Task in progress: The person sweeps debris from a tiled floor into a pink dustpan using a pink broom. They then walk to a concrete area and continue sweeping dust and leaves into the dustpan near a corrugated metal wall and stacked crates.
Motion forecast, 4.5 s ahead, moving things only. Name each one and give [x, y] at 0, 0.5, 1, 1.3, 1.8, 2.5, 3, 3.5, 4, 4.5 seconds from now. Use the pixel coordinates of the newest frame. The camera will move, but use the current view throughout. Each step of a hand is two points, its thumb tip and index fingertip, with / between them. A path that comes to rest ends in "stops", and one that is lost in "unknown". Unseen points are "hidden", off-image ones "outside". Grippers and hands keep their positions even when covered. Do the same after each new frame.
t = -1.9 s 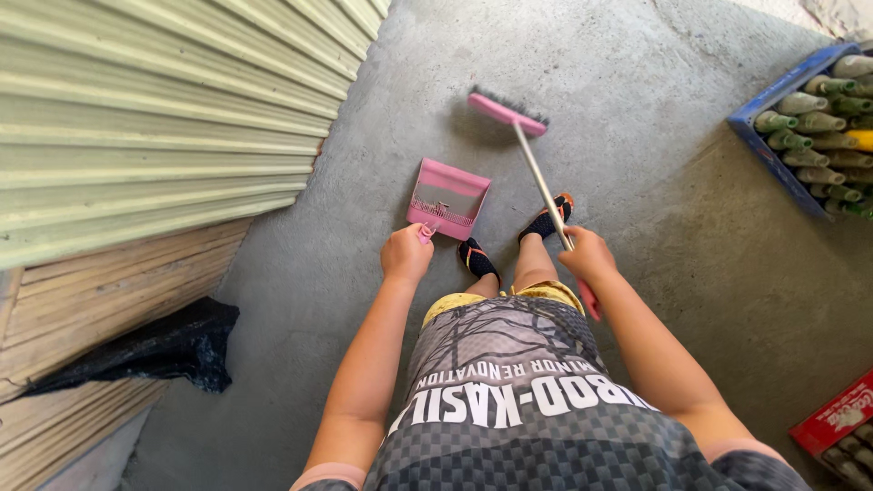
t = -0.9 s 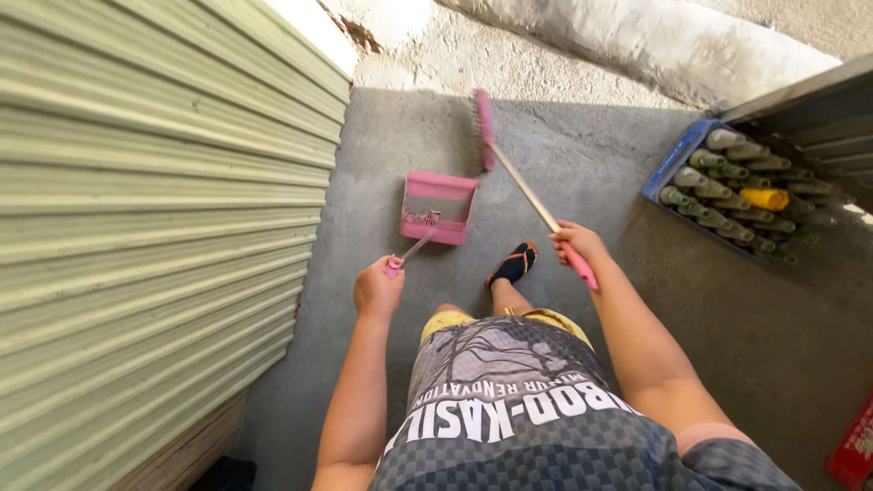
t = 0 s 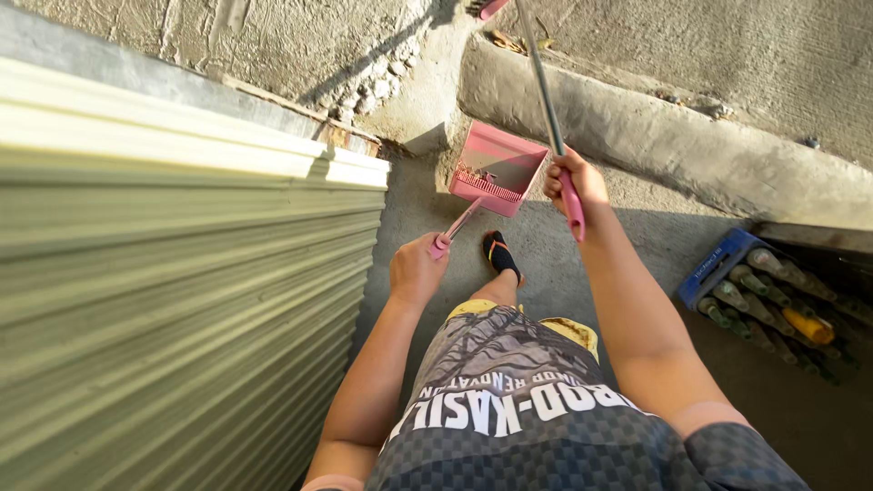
pink long-handled dustpan: [494, 175] [475, 128] [496, 121] [515, 112] [572, 80] outside outside outside outside outside
pink broom with metal handle: [544, 95] [577, 94] [574, 78] [570, 86] [639, 109] outside [847, 150] [766, 130] [763, 107] [751, 101]
left hand: [448, 248]/[445, 240] [435, 210]/[433, 206] [445, 202]/[441, 197] [462, 187]/[458, 183] [487, 146]/[483, 138] [587, 6]/outside outside outside outside outside
right hand: [556, 154]/[555, 153] [575, 170]/[577, 146] [570, 162]/[571, 141] [591, 147]/[588, 134] [659, 189]/[660, 171] [823, 186]/[824, 187] [774, 214]/[800, 200] [697, 187]/[721, 176] [700, 146]/[715, 133] [684, 145]/[696, 136]

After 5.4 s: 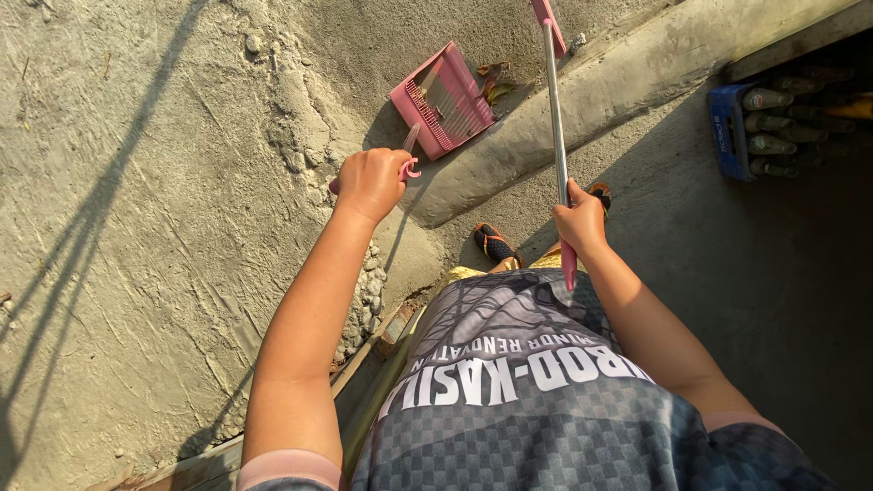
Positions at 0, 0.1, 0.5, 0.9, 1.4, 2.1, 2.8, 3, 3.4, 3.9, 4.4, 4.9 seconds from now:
pink long-handled dustpan: [436, 106] [434, 109] [429, 109] [416, 113] [408, 118] [401, 141] [403, 137] [412, 140] [424, 140] [446, 199] [476, 281] [456, 294]
pink broom with metal handle: [558, 125] [542, 133] [548, 131] [541, 96] [560, 103] [512, 163] [524, 147] [524, 142] [538, 150] [552, 98] [521, 177] [472, 206]
left hand: [406, 169]/[410, 161] [413, 170]/[417, 162] [399, 172]/[402, 166] [393, 176]/[400, 164] [374, 182]/[384, 170] [380, 185]/[390, 174] [392, 186]/[401, 183] [402, 184]/[412, 178] [417, 177]/[426, 171] [433, 299]/[429, 289] [485, 359]/[479, 356] [496, 357]/[491, 360]
right hand: [556, 209]/[568, 178] [542, 215]/[552, 187] [572, 218]/[574, 183] [554, 167]/[563, 137] [578, 193]/[589, 160] [536, 229]/[534, 201] [549, 222]/[548, 195] [584, 223]/[577, 191] [573, 220]/[567, 188] [597, 151]/[587, 115] [596, 210]/[576, 184] [518, 220]/[499, 202]

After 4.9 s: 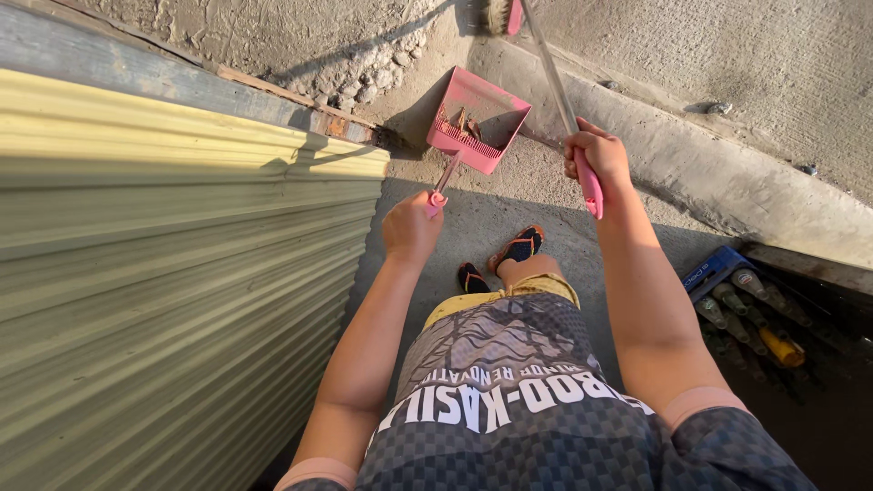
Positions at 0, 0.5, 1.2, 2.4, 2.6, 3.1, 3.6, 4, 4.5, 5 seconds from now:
pink long-handled dustpan: [473, 127] [486, 130] [511, 122] [434, 228] [427, 232] [422, 243] [410, 255] [395, 273] [404, 279] [440, 304]
pink broom with metal handle: [557, 89] [636, 84] [636, 77] [512, 219] [507, 209] [512, 242] [488, 274] [461, 245] [498, 246] [567, 284]
left hand: [441, 204]/[433, 204] [465, 203]/[459, 211] [456, 152]/[448, 168] [422, 277]/[423, 273] [410, 285]/[410, 281] [413, 281]/[413, 279] [401, 289]/[403, 288] [386, 324]/[385, 319] [388, 326]/[387, 320] [416, 360]/[413, 351]
right hand: [572, 139]/[572, 115] [662, 161]/[658, 127] [735, 129]/[708, 97] [568, 274]/[557, 248] [557, 286]/[550, 253] [556, 306]/[551, 277] [535, 321]/[524, 298] [500, 302]/[495, 277] [526, 309]/[523, 284] [596, 353]/[592, 326]

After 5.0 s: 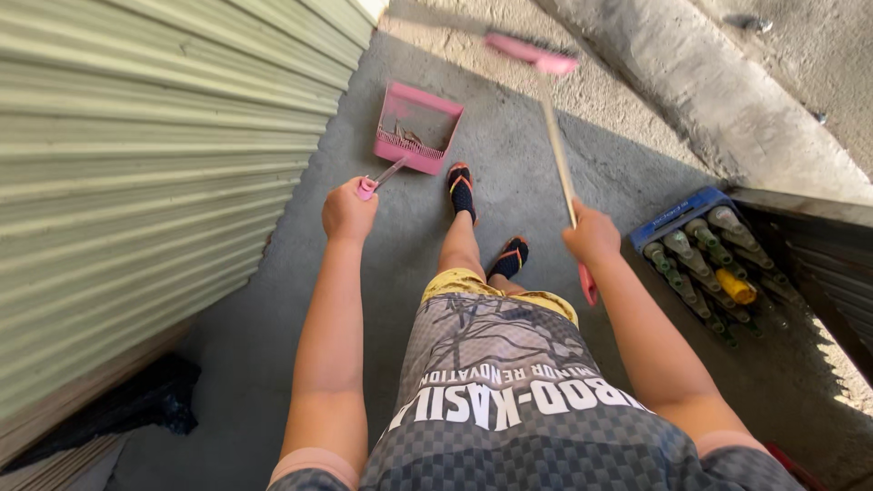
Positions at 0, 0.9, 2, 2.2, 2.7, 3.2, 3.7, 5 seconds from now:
pink long-handled dustpan: [415, 134] [478, 237] [515, 318] [535, 350] [566, 395] [569, 401] [536, 424] [491, 470]
pink broom with metal handle: [558, 153] [611, 240] [546, 341] [603, 359] [573, 424] [578, 430] [576, 394] [561, 439]
left hand: [373, 194]/[371, 184] [439, 291]/[439, 285] [459, 346]/[463, 335] [477, 372]/[482, 363] [517, 416]/[522, 404] [520, 422]/[521, 416] [492, 447]/[491, 437] outside/[461, 482]
right hand: [569, 233]/[571, 206] [574, 305]/[586, 293] [522, 410]/[540, 386] [568, 415]/[585, 396] [564, 489]/[574, 462] outside/[583, 469] [570, 445]/[572, 426] [537, 486]/[552, 465]

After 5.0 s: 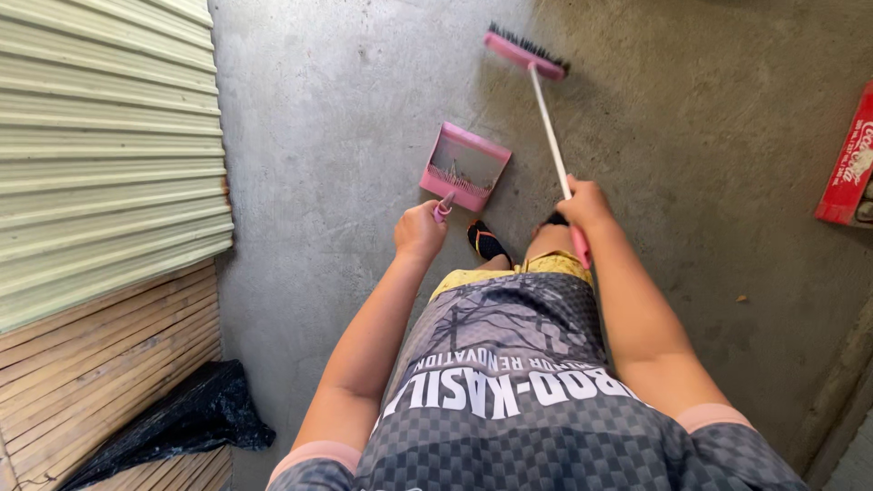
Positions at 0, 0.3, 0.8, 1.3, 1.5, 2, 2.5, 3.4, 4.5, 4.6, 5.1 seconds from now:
pink long-handled dustpan: [462, 172] [465, 183] [496, 169] [582, 155] [614, 157] [673, 152] [706, 162] [721, 168] [696, 206] [679, 213] [666, 231]
pink broom with metal handle: [551, 136] [529, 221] [641, 160] [776, 127] [785, 136] [872, 214] [862, 229] [829, 267] [830, 254] [772, 282] [833, 302]
left hand: [443, 217]/[442, 209] [448, 216]/[448, 209] [490, 209]/[489, 202] [602, 189]/[598, 182] [660, 180]/[647, 181] [755, 182]/[737, 179] [788, 181]/[782, 179] [824, 216]/[826, 210] [806, 257]/[785, 257] [781, 269]/[768, 264] [751, 307]/[738, 302]
right hand: [559, 210]/[565, 181] [572, 281]/[565, 255] [654, 213]/[652, 215] [767, 205]/[755, 201] [773, 193]/[762, 193] [814, 292]/[830, 277] [837, 275]/[828, 283] [803, 328]/[815, 311] [796, 318]/[804, 295] [769, 344]/[771, 318] [794, 353]/[802, 332]

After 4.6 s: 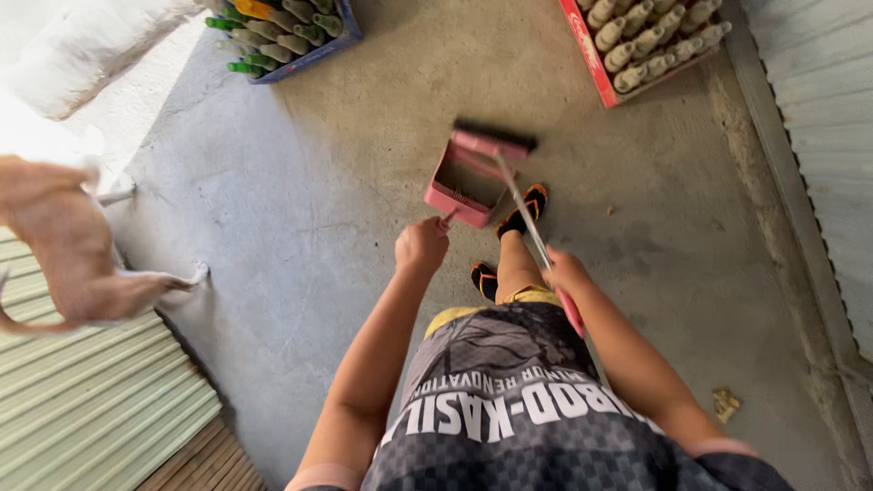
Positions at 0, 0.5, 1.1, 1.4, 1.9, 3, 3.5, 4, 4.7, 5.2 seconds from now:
pink long-handled dustpan: [467, 187] [468, 206] [468, 211] [468, 211] [468, 211] [512, 224] [538, 231] [525, 229] [496, 241] [479, 260]
pink broom with metal handle: [522, 210] [575, 196] [507, 218] [512, 211] [580, 244] [727, 288] [681, 289] [609, 272] [580, 277] [611, 211]
left hand: [442, 227]/[441, 225] [446, 267]/[446, 266] [507, 290]/[488, 297] [540, 318]/[529, 331] [590, 327]/[583, 344] [510, 308]/[510, 304] [541, 310]/[541, 305] [530, 304]/[532, 305] [489, 323]/[493, 323] [477, 349]/[478, 347]
right hand: [550, 263]/[550, 237] [574, 258]/[582, 232] [533, 269]/[528, 272] [522, 253]/[516, 265] [566, 255]/[563, 269] [704, 326]/[697, 330] [686, 330]/[675, 333] [619, 315]/[614, 325] [606, 312]/[603, 323] [612, 262]/[616, 245]

